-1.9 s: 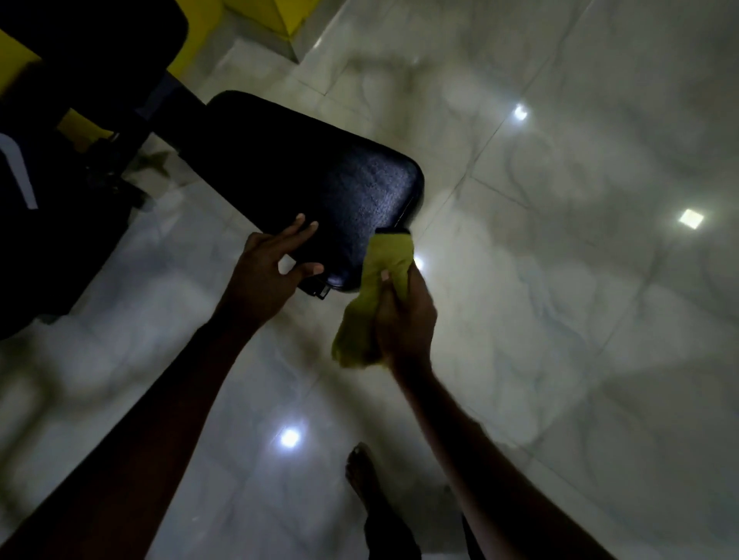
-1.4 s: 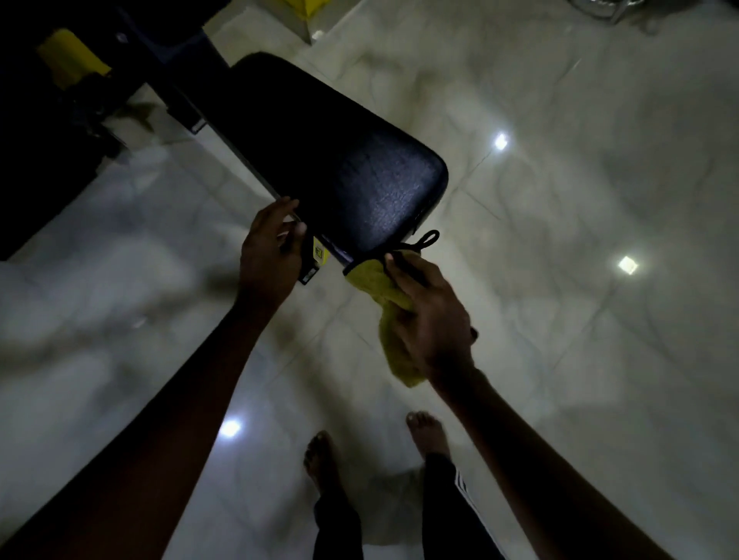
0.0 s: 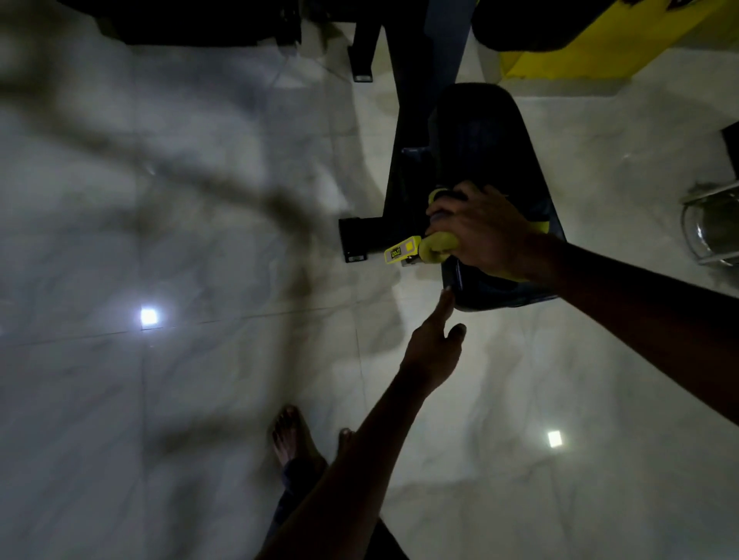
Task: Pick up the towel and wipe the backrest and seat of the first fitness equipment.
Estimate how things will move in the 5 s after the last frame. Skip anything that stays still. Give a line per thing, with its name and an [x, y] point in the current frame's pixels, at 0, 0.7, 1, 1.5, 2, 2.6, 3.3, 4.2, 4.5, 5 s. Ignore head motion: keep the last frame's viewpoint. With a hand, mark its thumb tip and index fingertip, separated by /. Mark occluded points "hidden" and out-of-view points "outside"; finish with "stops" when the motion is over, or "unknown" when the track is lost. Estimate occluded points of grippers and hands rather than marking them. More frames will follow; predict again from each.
yellow-green towel with black trim: [453, 242] [459, 209] [448, 159] [449, 156] [447, 158] [562, 209] [560, 218] [538, 186] [546, 199] [578, 267]
left hand: [459, 326]/[449, 284] [470, 255]/[457, 241] [452, 242]/[451, 227] [453, 229]/[442, 206] [461, 223]/[446, 183] [515, 181]/[489, 151] [512, 164]/[480, 125] [520, 166]/[499, 121] [521, 166]/[498, 121] [514, 176]/[487, 140]
right hand: [456, 249]/[439, 229] [448, 210]/[438, 192] [423, 144]/[433, 121] [439, 139]/[440, 121] [446, 154]/[434, 129] [559, 173]/[558, 169] [552, 178]/[548, 175] [531, 148]/[524, 146] [539, 167]/[531, 163] [563, 228]/[553, 221]

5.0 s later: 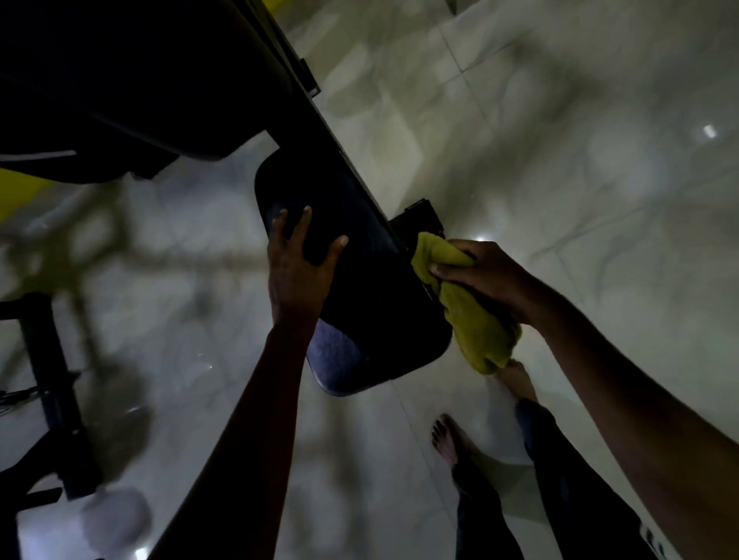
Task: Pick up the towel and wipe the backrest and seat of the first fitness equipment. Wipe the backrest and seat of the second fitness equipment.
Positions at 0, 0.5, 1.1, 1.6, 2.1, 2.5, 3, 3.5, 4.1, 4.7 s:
yellow-green towel with black trim: [468, 305] [478, 353] [460, 396] [280, 431] hidden hidden hidden hidden hidden hidden
left hand: [341, 238]/[305, 209] [368, 291]/[321, 244] [347, 300]/[314, 262] outside unknown
right hand: [428, 268]/[427, 254] [453, 310]/[455, 301] [459, 352]/[464, 357] [159, 404]/[199, 342] unknown

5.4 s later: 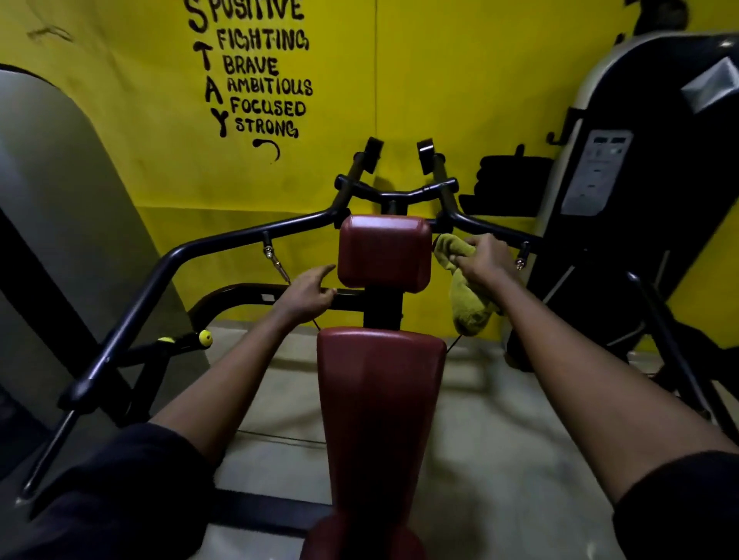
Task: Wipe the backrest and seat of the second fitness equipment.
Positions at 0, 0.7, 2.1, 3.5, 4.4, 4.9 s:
yellow-green towel with black trim: [464, 286] [408, 260] [362, 241] [392, 242] [417, 272] [385, 298]
left hand: [334, 290]/[332, 263] [337, 274]/[336, 242] [350, 337]/[350, 328] [343, 250]/[338, 232] [344, 254]/[347, 212] [344, 253]/[349, 213]
right hand: [452, 257]/[462, 242] [407, 250]/[426, 232] [347, 257]/[341, 237] [388, 230]/[397, 208] [430, 249]/[446, 253] [405, 288]/[423, 303]

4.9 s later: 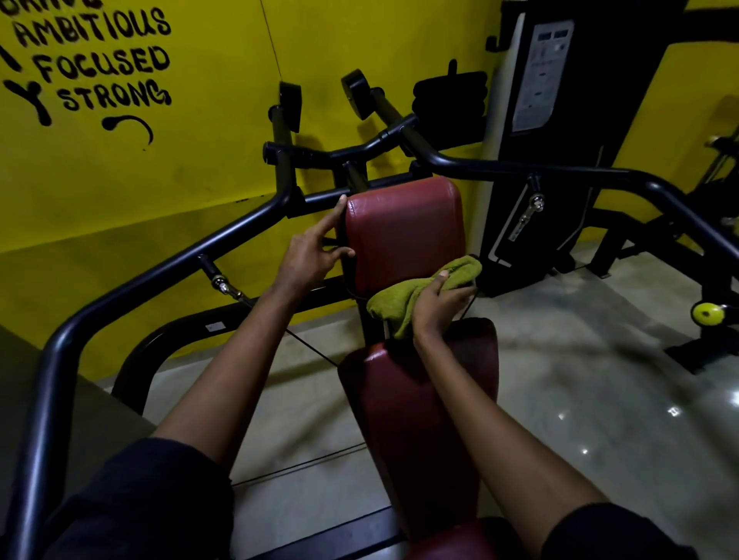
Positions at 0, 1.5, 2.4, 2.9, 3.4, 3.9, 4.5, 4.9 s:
yellow-green towel with black trim: [416, 294] [417, 235] [421, 215] [456, 318] [446, 346] [453, 345] [464, 347] [434, 355]
left hand: [350, 256]/[341, 197] [346, 254]/[333, 234] [349, 256]/[328, 221] [356, 335]/[349, 331] [361, 389]/[350, 362] [362, 387]/[347, 361] [373, 401]/[347, 372] [407, 441]/[365, 407]
right hand: [444, 276]/[465, 285] [398, 264]/[413, 211] [414, 252]/[419, 196] [457, 327]/[450, 282] [425, 364]/[422, 326] [434, 356]/[440, 318] [449, 361]/[451, 319] [437, 379]/[407, 339]

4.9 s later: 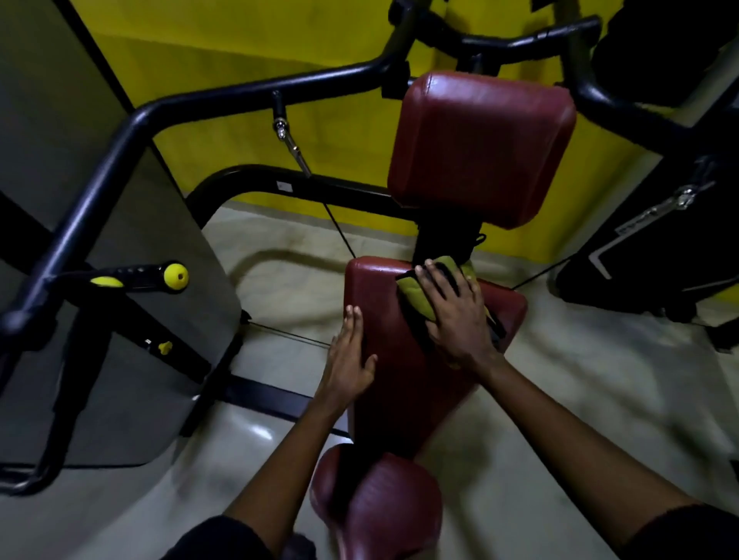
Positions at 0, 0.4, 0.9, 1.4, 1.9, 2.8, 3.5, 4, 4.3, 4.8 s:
yellow-green towel with black trim: [443, 298] [406, 287] [392, 286] [370, 308] [353, 311] [365, 348] [365, 396] [371, 409] [386, 410] [397, 403]
left hand: [375, 358]/[354, 308] [372, 372]/[357, 323] [385, 404]/[363, 356] [383, 412]/[365, 372] [384, 418]/[377, 398] [367, 480]/[343, 447] [371, 483]/[345, 450] [370, 481]/[345, 446] [371, 481]/[347, 444] [347, 441]/[344, 423]
right hand: [433, 322]/[425, 268] [398, 314]/[380, 265] [385, 307]/[363, 264] [363, 333]/[339, 312] [349, 333]/[333, 316] [344, 379]/[336, 362] [348, 432]/[343, 418] [357, 439]/[344, 429] [376, 432]/[366, 426] [398, 412]/[372, 392]

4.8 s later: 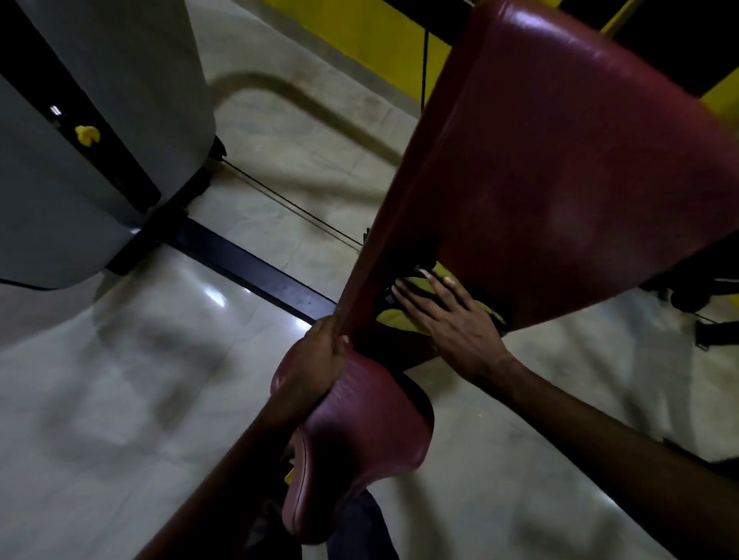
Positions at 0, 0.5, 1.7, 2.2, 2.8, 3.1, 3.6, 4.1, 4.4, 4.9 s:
yellow-green towel with black trim: [434, 305] [480, 274] [627, 165] [666, 231] [628, 265] [534, 313] [472, 346] [439, 349] [428, 350] [397, 332]
left hand: [342, 334]/[341, 310] [396, 232]/[403, 189] [514, 152]/[546, 49] [561, 183]/[626, 107] [567, 192]/[626, 111] [537, 218]/[590, 161] [502, 269]/[554, 225] [439, 273]/[496, 252] [436, 293]/[469, 269] [355, 281]/[406, 247]
right hand: [428, 316]/[403, 280] [473, 292]/[502, 222] [598, 193]/[718, 103] [692, 217]/outside [665, 252]/[709, 273] [572, 305]/[577, 317] [504, 342]/[499, 339] [462, 353]/[465, 354] [455, 351]/[455, 354] [423, 330]/[422, 347]

